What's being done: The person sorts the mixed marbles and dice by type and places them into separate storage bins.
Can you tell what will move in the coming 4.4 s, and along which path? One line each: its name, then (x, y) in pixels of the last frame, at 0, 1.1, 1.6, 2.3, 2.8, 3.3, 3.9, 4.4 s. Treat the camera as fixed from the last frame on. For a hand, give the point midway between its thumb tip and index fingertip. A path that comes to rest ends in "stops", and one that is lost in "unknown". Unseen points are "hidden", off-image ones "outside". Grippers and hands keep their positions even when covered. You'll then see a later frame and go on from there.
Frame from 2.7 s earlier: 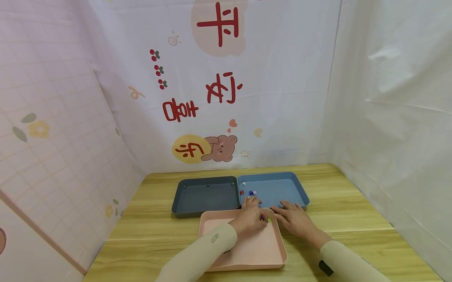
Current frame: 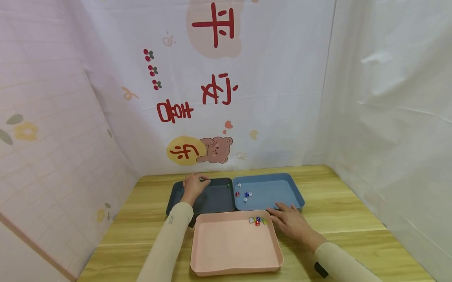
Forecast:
green marble: (209, 181) (201, 187) hidden hidden hidden hidden hidden hidden
left hand: (209, 182) (201, 186) (213, 181) (239, 183) (257, 194) (266, 212) (268, 222) (267, 225)

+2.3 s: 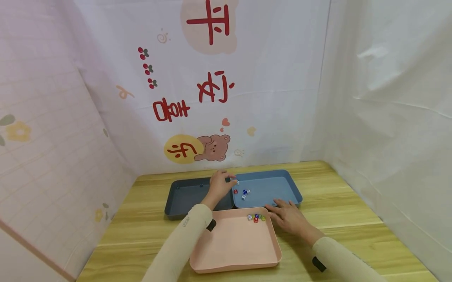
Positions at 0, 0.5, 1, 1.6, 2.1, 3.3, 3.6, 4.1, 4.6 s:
yellow-green marble: (263, 219) (263, 219) (263, 219) hidden hidden (260, 211) (258, 207) (250, 194) (235, 184)
left hand: (237, 180) (255, 191) (264, 210) (266, 219) (265, 222) (262, 212) (260, 209) (252, 196) (237, 185)

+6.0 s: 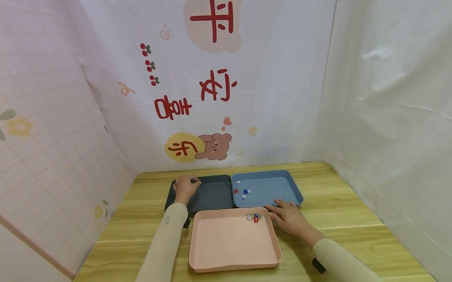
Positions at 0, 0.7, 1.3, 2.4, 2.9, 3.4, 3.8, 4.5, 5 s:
yellow-green marble: (200, 183) (187, 188) stops
left hand: (200, 183) (199, 183) (208, 176) (248, 185) (260, 199) (263, 210) (262, 215) (261, 220) (262, 223)

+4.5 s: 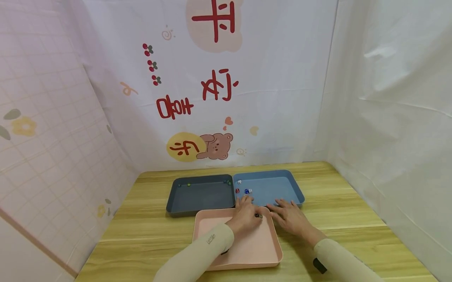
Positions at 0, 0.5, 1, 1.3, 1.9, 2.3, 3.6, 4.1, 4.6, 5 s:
green marble: hidden (261, 217) (262, 214) (259, 208) (249, 195) (238, 188) (207, 182) (209, 181) hidden hidden
left hand: (262, 219) (263, 223) (263, 217) (261, 212) (250, 197) (240, 191) (207, 182) (209, 181) (219, 180) (234, 183)

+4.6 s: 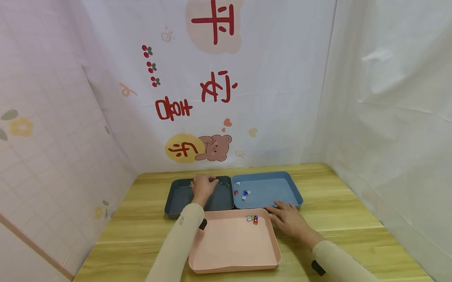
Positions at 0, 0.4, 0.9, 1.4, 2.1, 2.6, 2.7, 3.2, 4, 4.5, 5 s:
red die: (255, 222) (255, 222) (255, 222) (255, 222) (255, 222) (255, 222) (256, 223) (255, 222) (254, 215) (250, 200) (248, 189)
left hand: (218, 181) (232, 185) (244, 193) (254, 206) (257, 221) (257, 225) (257, 226) (257, 226) (256, 218) (251, 202) (248, 190)

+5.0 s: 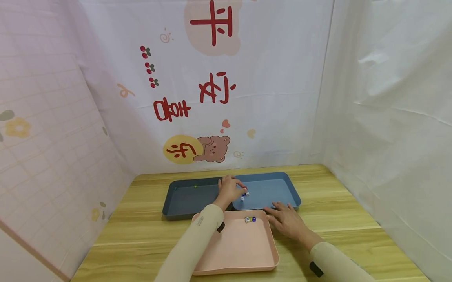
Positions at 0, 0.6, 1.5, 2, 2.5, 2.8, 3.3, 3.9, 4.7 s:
left hand: (246, 191) (248, 190) (246, 189) (244, 192) (247, 200) (248, 209) (248, 219) (249, 222) (249, 224)

